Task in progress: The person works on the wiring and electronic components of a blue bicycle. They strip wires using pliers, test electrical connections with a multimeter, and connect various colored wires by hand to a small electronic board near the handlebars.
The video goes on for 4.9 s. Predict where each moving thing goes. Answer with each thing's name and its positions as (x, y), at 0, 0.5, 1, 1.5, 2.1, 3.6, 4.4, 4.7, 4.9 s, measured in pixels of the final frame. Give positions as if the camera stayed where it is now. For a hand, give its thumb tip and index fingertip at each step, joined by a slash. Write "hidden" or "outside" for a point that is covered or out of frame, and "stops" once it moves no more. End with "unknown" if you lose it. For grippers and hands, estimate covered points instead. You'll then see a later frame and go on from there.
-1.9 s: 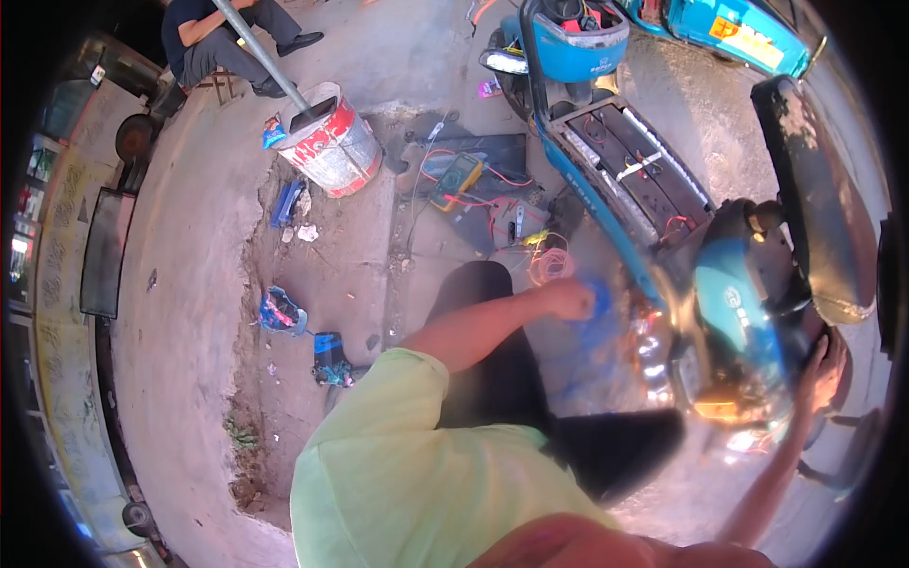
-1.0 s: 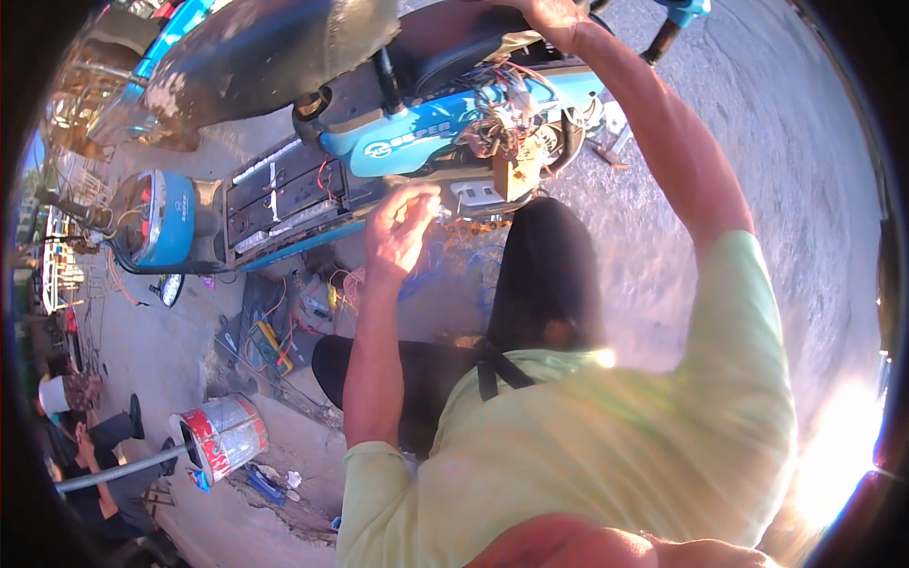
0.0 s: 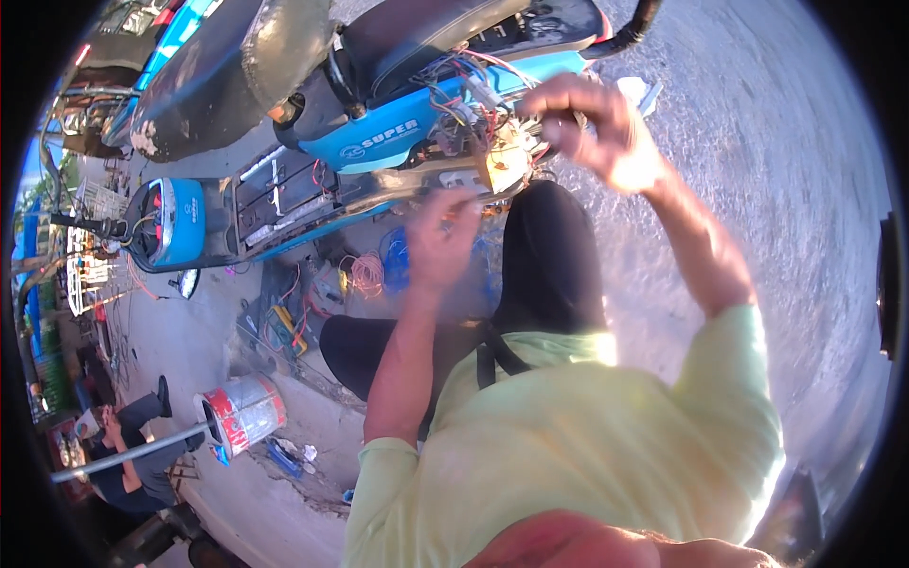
yellow and black pliers: hidden hidden hidden hidden hidden (476, 219) (428, 181) (434, 173) (415, 191)
single pink harness wire: (508, 70) (534, 114) (508, 111) (488, 118) (498, 119) (503, 122) (498, 117) (499, 116) (490, 119)
left hand: (467, 203)/(464, 192) (535, 220)/(538, 194) (495, 243)/(497, 231) (432, 243)/(430, 238) (440, 280)/(441, 290) (467, 228)/(465, 212) (421, 211)/(439, 204) (413, 200)/(451, 176) (449, 223)/(482, 186)
right hand: (550, 139)/(525, 110) (553, 186)/(537, 172) (519, 231)/(509, 212) (472, 235)/(457, 224) (466, 223)/(466, 215) (504, 201)/(503, 195) (497, 190)/(492, 194) (485, 195)/(481, 196) (456, 231)/(458, 221)

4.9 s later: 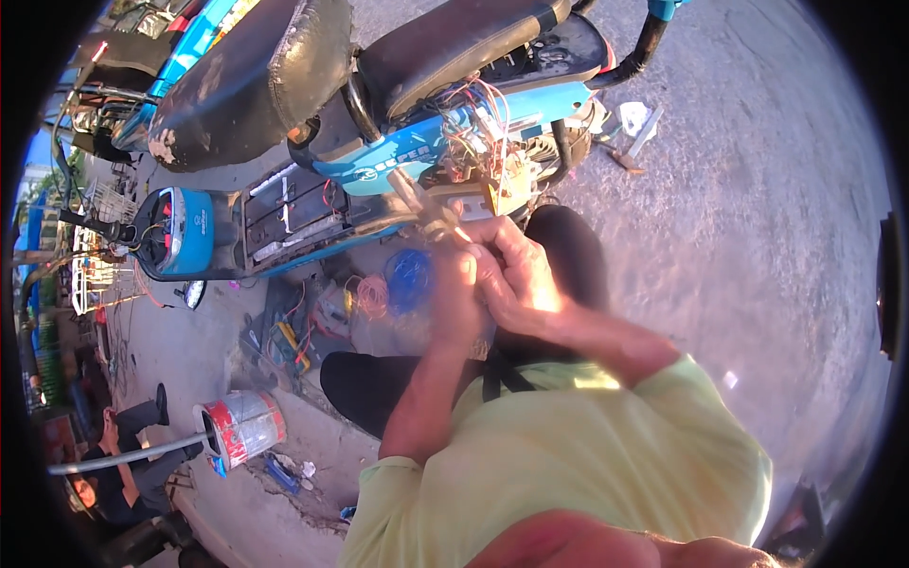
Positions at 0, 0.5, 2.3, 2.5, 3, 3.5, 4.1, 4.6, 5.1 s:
yellow and black pliers: (430, 216) (427, 307) (471, 270) (469, 271) (408, 230) (392, 194) (456, 267) (470, 260) (483, 252)
single pink harness wire: (503, 149) (513, 144) (500, 142) (501, 140) (515, 135) (510, 143) (512, 139) (502, 127) (487, 120)
left hand: (463, 248)/(492, 212) (441, 322)/(443, 307) (484, 320)/(482, 290) (479, 333)/(490, 291) (460, 271)/(454, 246) (448, 242)/(445, 227) (475, 305)/(449, 254) (477, 291)/(458, 264) (494, 303)/(489, 278)
right hand: (468, 255)/(470, 246) (494, 230)/(491, 222) (489, 242)/(490, 250) (499, 237)/(496, 244) (521, 223)/(511, 228) (502, 253)/(491, 248) (486, 231)/(482, 221) (492, 237)/(489, 237) (504, 228)/(506, 232)

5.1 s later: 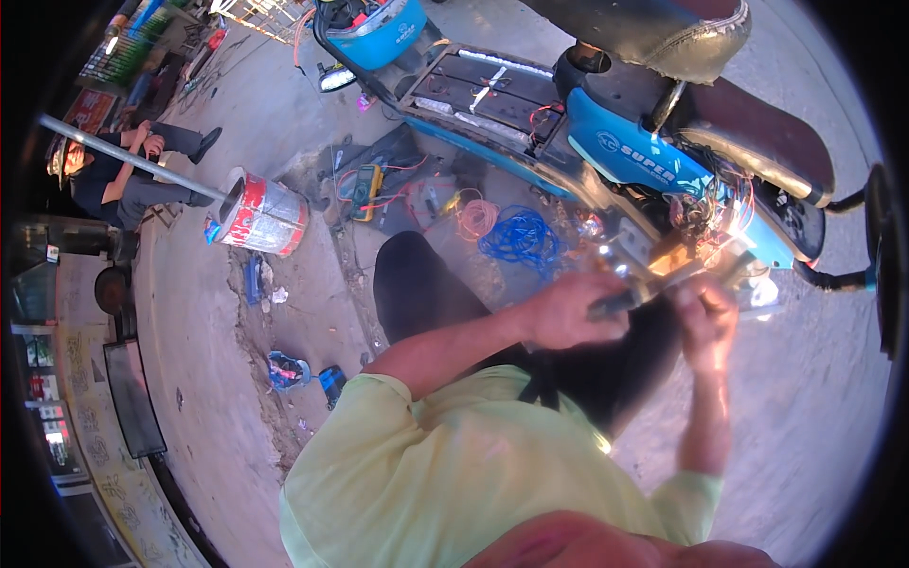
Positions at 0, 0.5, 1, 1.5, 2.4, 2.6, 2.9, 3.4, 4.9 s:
yellow and black pliers: (642, 290) (511, 202) (479, 211) (322, 233) (432, 257) stops
single pink harness wire: (746, 220) (755, 254) (764, 231) (764, 231) hidden hidden hidden hidden hidden
pair of pink wires: (298, 43) (298, 43) (298, 43) (298, 43) (266, 53) (250, 58) (292, 41) (328, 33) (330, 35)
strip of black electrical tape: hidden hidden hidden hidden hidden (304, 85) (319, 74) (351, 71) (353, 72)
left hand: (613, 332)/(626, 311) (483, 227)/(502, 209) (480, 240)/(483, 231) (339, 253)/(338, 252) (307, 69)/(308, 65) (298, 71)/(303, 68) (311, 62)/(319, 54) (342, 65)/(347, 60) (343, 66)/(347, 65)
right hand: (682, 294)/(675, 296) (721, 330)/(713, 327) (730, 335)/(730, 324) (710, 336)/(708, 320) (487, 166)/(478, 156) (450, 132)/(450, 128) (360, 59)/(372, 61) (340, 53)/(342, 54) (346, 56)/(349, 56)

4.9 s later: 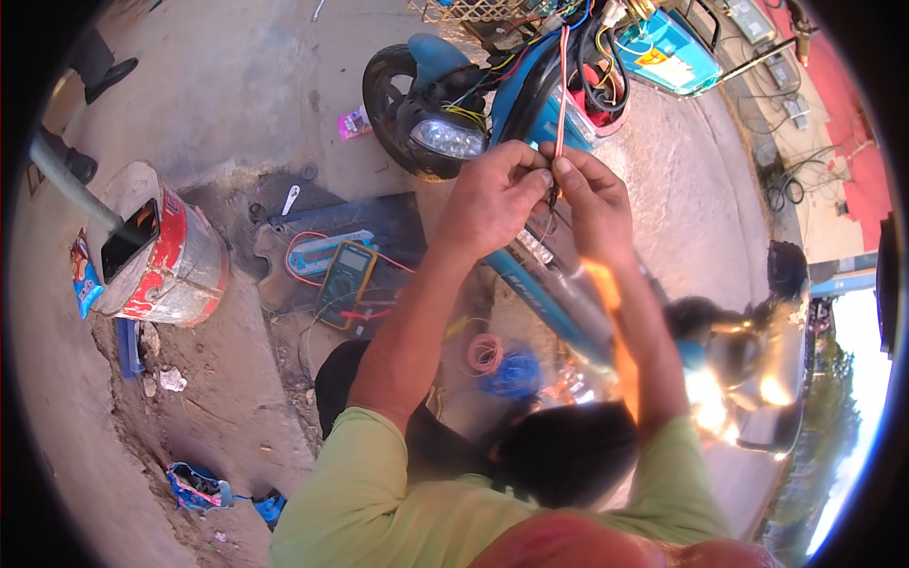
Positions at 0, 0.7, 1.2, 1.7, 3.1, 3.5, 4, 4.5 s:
pair of pink wires: (561, 99) (560, 99) (551, 104) (552, 97) (540, 64) (521, 93) (532, 101) (529, 120)
strip of black electrical tape: (552, 196) (560, 193) (542, 188) (552, 197) hidden hidden (520, 209) hidden
left hand: (545, 173)/(546, 174) (550, 183)/(540, 183) (531, 184)/(528, 195) (549, 143)/(568, 160) (514, 163)/(519, 182) (516, 180)/(524, 212) (498, 179)/(522, 198) (530, 182)/(539, 186)
right hand: (559, 160)/(543, 150) (553, 151)/(539, 158) (557, 147)/(535, 156) (556, 211)/(526, 221) (527, 127)/(522, 149) (506, 130)/(495, 147) (525, 136)/(500, 150) (553, 194)/(548, 186)

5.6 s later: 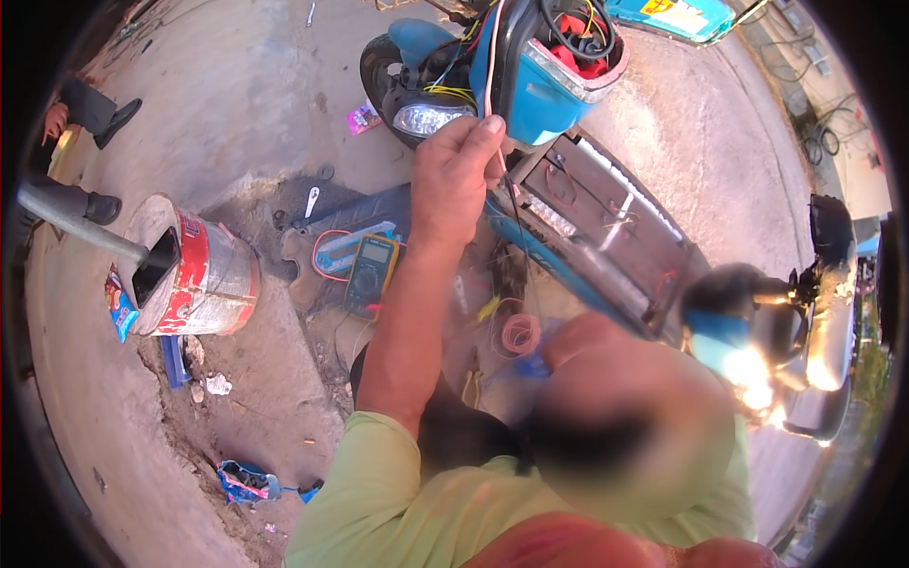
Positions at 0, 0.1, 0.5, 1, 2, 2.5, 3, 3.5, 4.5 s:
yellow and black pliers: (473, 381) (473, 381) (473, 381) (473, 381) (473, 381) (473, 381) (473, 381) (476, 379) (486, 199)
pair of pink wires: (490, 71) (481, 64) (475, 71) (493, 72) (468, 65) (483, 17) hidden hidden (505, 20)
left hand: (492, 119)/(503, 145) (474, 110)/(484, 136) (468, 123)/(484, 134) (491, 135)/(500, 130) (462, 127)/(477, 118) (422, 119)/(421, 108) (342, 87)/(369, 103) (489, 380)/(469, 373) (459, 224)/(448, 181)
right hand: (556, 399)/(583, 393) (578, 447)/(602, 433) (571, 385)/(582, 376) (490, 176)/(500, 196) (532, 269)/(540, 259) (452, 109)/(442, 93) (440, 100)/(435, 85) (489, 75)/(496, 97) (528, 90)/(507, 79)

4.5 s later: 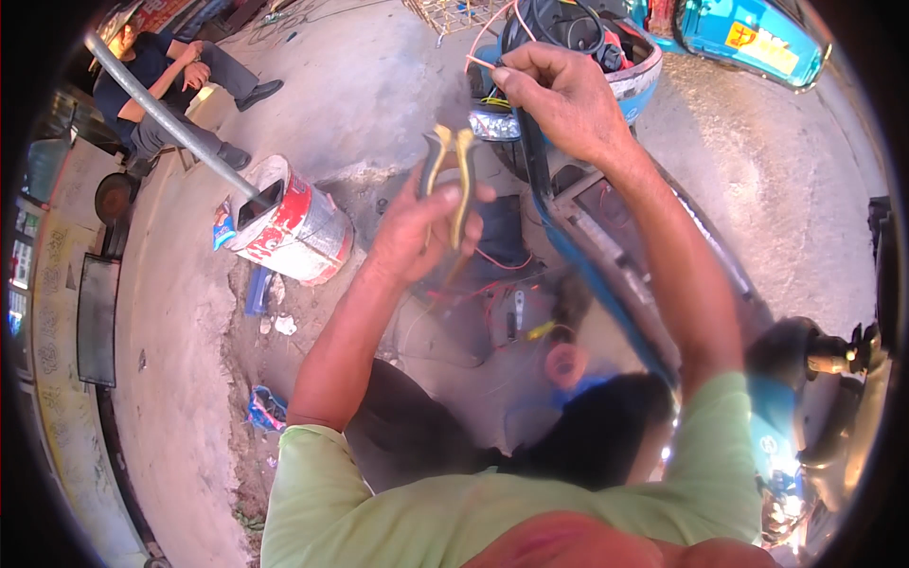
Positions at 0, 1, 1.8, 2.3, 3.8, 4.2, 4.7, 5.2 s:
yellow and black pliers: (450, 159) (426, 128) (397, 126) (351, 250) hidden hidden hidden hidden
pair of pink wires: (486, 31) (487, 28) (484, 18) (468, 63) hidden hidden hidden hidden
left hand: (461, 195)/(472, 167) (462, 173)/(452, 150) (460, 183)/(489, 159) (362, 280)/(366, 270) (466, 348)/(469, 343) (468, 356)/(470, 351) (439, 300)/(435, 291) (443, 282)/(438, 270)
right hand: (505, 82)/(508, 80) (472, 99)/(482, 103) (486, 74)/(485, 87) (546, 86)/(531, 84) (571, 407)/(579, 410) (594, 441)/(594, 436) (606, 451)/(604, 445) (600, 443)/(601, 438)

